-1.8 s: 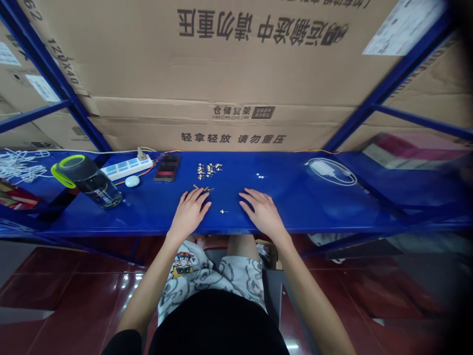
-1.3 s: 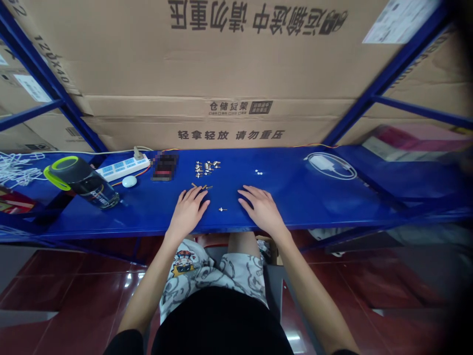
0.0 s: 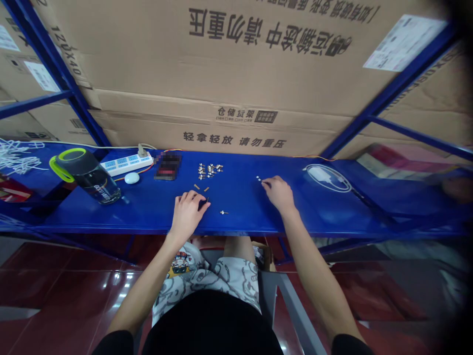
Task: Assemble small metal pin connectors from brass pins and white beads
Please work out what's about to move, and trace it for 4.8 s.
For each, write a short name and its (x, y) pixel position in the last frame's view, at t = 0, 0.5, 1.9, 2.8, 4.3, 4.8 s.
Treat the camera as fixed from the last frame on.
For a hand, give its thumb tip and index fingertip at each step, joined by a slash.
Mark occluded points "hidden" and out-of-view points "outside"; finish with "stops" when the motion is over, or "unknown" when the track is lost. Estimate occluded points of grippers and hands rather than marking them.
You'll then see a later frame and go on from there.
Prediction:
brass pin: hidden (208, 200) (225, 210) stops
white bead: (262, 181) (235, 210) hidden hidden hidden hidden
left hand: (208, 202)/(205, 201) (206, 201)/(207, 203) (225, 211)/(223, 212) stops
right hand: (265, 184)/(262, 183) (235, 210)/(234, 211) (231, 208)/(224, 208) (234, 212)/(226, 204) (234, 215)/(227, 206) (232, 218)/(224, 214)

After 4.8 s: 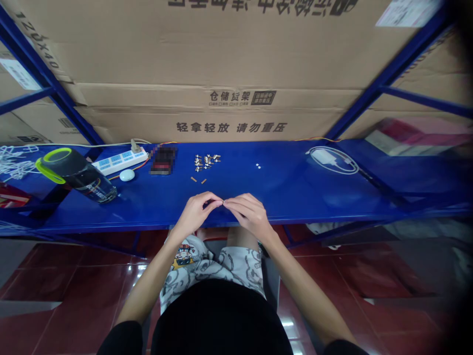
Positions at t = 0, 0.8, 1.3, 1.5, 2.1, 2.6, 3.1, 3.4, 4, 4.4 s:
left hand: (223, 203)/(224, 204) (221, 199)/(222, 201) (212, 198)/(218, 197) stops
right hand: (230, 209)/(222, 206) (228, 202)/(224, 201) (229, 200)/(226, 202) (228, 200)/(227, 202) (238, 196)/(235, 189) (238, 196)/(235, 189) (238, 196)/(235, 189) (238, 196)/(234, 189) (238, 196)/(235, 189) (256, 178)/(255, 169)

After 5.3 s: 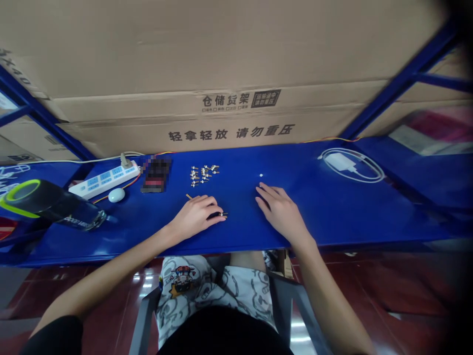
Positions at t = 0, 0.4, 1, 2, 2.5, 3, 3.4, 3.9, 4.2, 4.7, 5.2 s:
brass pin: hidden hidden (201, 198) (209, 187) (209, 189) (209, 187) (209, 188) (210, 189) stops
left hand: (224, 219)/(222, 215) (218, 204)/(217, 197) (200, 200)/(197, 200) (206, 188)/(206, 186) (206, 190)/(206, 188) (207, 190)/(206, 188) (207, 190)/(206, 189) (207, 189)/(206, 189) (209, 190)/(207, 190) (209, 191)/(206, 192) (210, 194)/(208, 194)
right hand: (259, 199)/(255, 188) (261, 198)/(253, 193) (222, 175)/(216, 176) (214, 188)/(211, 187) (214, 190)/(212, 182) (212, 189)/(211, 185) (210, 193)/(210, 190) (211, 194)/(214, 190) (211, 192)/(215, 191) (212, 194)/(208, 193) (211, 194)/(210, 195)

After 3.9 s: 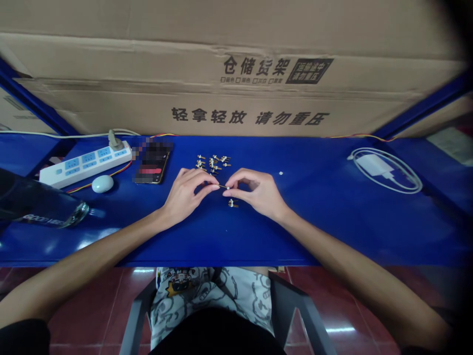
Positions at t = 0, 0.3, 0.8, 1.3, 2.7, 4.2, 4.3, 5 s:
brass pin: (222, 186) (223, 186) (221, 189) (221, 191) (234, 197) stops
white bead: (227, 187) hidden hidden hidden (231, 198) stops
white bead: (281, 173) (281, 173) (281, 173) (281, 173) (281, 173) (274, 174) (274, 175) (244, 155)
left hand: (220, 187)/(216, 185) (222, 189)/(218, 187) (222, 191)/(217, 190) (222, 193)/(218, 192) (218, 207)/(227, 196) (192, 186)/(203, 183) (192, 189)/(199, 186) (192, 190)/(197, 186)
right hand: (224, 195)/(228, 189) (225, 192)/(230, 191) (226, 195)/(221, 193) (223, 193)/(221, 194) (241, 190)/(231, 180) (277, 169)/(274, 174) (273, 169)/(273, 174) (247, 157)/(242, 154)

